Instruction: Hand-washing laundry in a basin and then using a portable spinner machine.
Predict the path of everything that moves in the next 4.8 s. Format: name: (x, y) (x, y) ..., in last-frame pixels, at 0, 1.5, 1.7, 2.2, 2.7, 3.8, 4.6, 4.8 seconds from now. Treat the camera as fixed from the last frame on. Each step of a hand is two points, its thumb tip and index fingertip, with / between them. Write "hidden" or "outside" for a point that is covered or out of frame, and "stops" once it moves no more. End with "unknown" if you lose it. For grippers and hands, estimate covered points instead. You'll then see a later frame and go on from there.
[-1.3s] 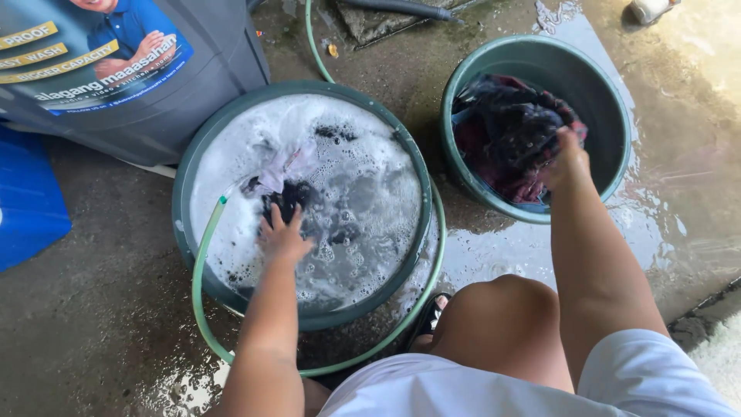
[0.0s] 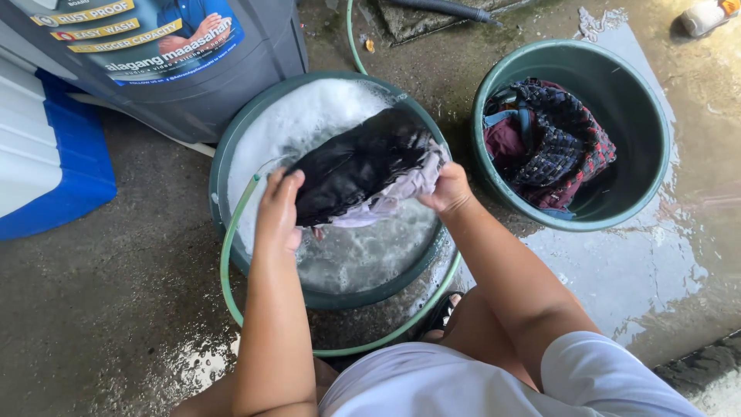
black and lavender garment: (368, 170) (557, 124) (569, 132) (557, 138) stops
small green cloth: hidden hidden hidden (407, 211) (395, 180) (504, 129) stops
green garden hose: (237, 319) (237, 319) (237, 319) (237, 319) (237, 319) (237, 319) (237, 319) (225, 296)
left hand: (301, 173)/(300, 171) (348, 202)/(323, 168) (350, 242)/(327, 225) (414, 221)/(413, 205) (369, 154)/(361, 139) (303, 222)/(280, 200) (338, 181)/(338, 163) (240, 217)/(237, 200)
right hand: (433, 166)/(403, 143) (618, 151)/(589, 123) (579, 147)/(572, 152) (409, 185)/(398, 195) (425, 145)/(383, 142) (473, 159)/(481, 145) (427, 207)/(430, 196) (424, 206)/(427, 196)

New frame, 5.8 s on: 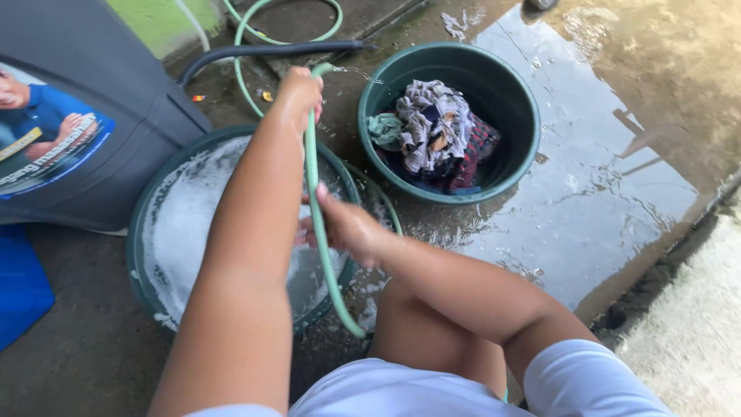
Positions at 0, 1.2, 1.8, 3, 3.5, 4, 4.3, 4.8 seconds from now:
green garden hose: (318, 220) (596, 164) (569, 159) (543, 108) stops
wide dark green basin: (220, 232) (220, 232) (220, 232) (228, 255) (235, 247) (269, 280) (297, 304) (305, 313)
left hand: (323, 83)/(322, 82) (356, 182)/(349, 184) (344, 201)/(335, 198) (148, 328)/(117, 331) (241, 354)/(237, 370) (262, 394)/(258, 399) (276, 416)/outside outside
right hand: (324, 184)/(303, 197) (590, 171)/(603, 159) (551, 179)/(574, 159) (351, 268)/(367, 260) (344, 289)/(355, 290) (379, 324)/(394, 318) (406, 348)/(409, 354) (423, 350)/(423, 362)

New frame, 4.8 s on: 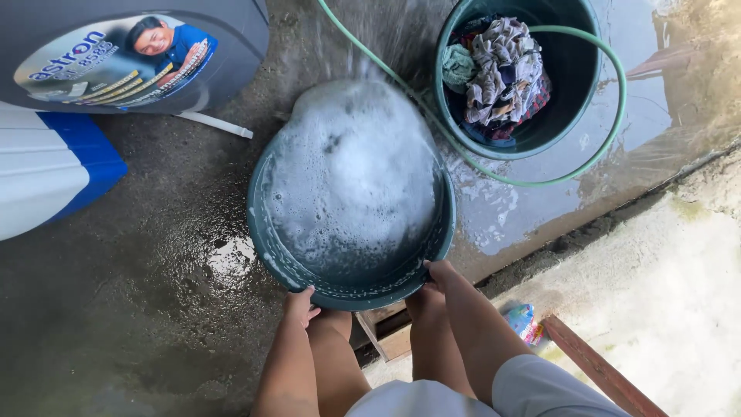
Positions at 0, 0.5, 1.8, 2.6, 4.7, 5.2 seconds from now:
wide dark green basin: (351, 208) (349, 210) (383, 174) (319, 196) (252, 135) (252, 135)
left hand: (313, 283)/(308, 285) (303, 272)/(297, 271) (372, 186)/(367, 187) (350, 158)/(346, 167) unknown
right hand: (424, 258)/(419, 266) (420, 255)/(415, 265) (427, 250)/(432, 243) (399, 250)/(400, 236) outside/(9, 259) outside

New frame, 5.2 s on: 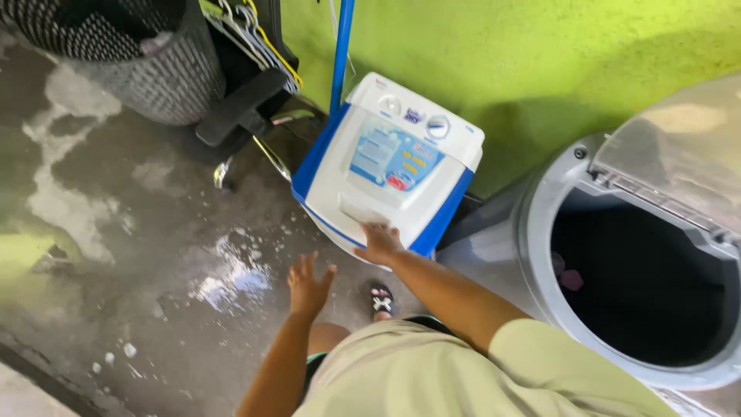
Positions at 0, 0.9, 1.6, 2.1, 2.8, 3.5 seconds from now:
cream outer spinner lid: (382, 174) (426, 93) stops
round white inner spinner lid: hidden (398, 194) (418, 133) (417, 141) stops
left hand: (334, 273)/(312, 256) (360, 235)/(378, 221) (391, 120)/(399, 100) (342, 168)/(335, 138) stops
right hand: (353, 251)/(361, 223) (424, 188)/(441, 167) (421, 246)/(439, 231) (409, 240)/(449, 228) (399, 247)/(447, 226) (400, 247)/(448, 224)

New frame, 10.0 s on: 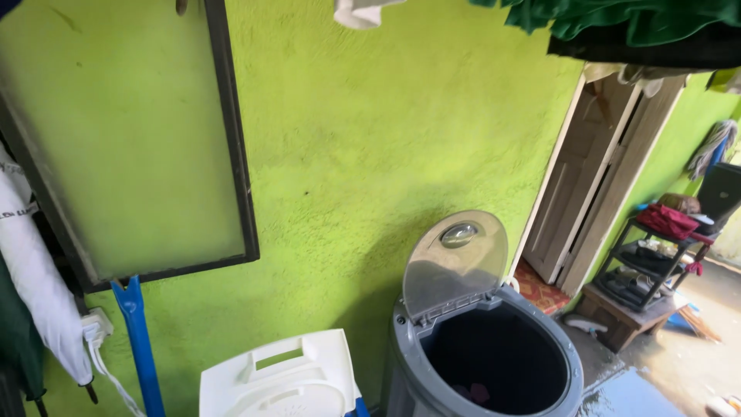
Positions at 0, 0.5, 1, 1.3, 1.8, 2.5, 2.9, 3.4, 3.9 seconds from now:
bunch of pale gray hangers: hidden outside outside outside outside outside outside outside (418, 376)

